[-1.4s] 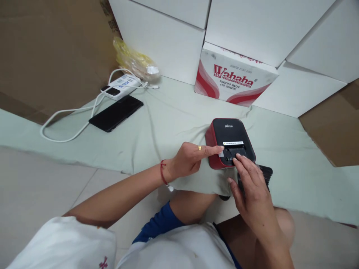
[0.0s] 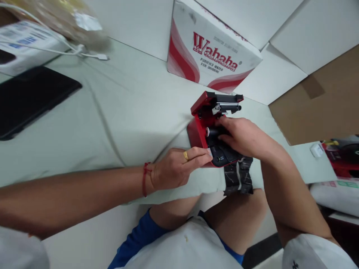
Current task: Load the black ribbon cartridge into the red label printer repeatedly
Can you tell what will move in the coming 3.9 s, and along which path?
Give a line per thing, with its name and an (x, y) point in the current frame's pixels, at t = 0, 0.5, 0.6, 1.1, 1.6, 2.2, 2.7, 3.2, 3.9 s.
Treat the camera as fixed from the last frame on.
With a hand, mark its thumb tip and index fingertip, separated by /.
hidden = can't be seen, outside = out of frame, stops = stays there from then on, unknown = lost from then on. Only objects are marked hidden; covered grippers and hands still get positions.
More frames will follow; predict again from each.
black ribbon roll: (217, 133) (257, 166) (263, 171) (266, 177) stops
black ribbon roll: (231, 178) (231, 178) (231, 178) (237, 176) (219, 132) (210, 125) (215, 139) (219, 140) (230, 152)
left hand: (191, 160)/(211, 158) (192, 159)/(211, 157) (192, 159)/(210, 158) (193, 165)/(199, 170) (191, 165)/(194, 170) (191, 165)/(195, 169) (192, 164)/(195, 168) (214, 73)/(218, 69) (226, 151)/(232, 135)

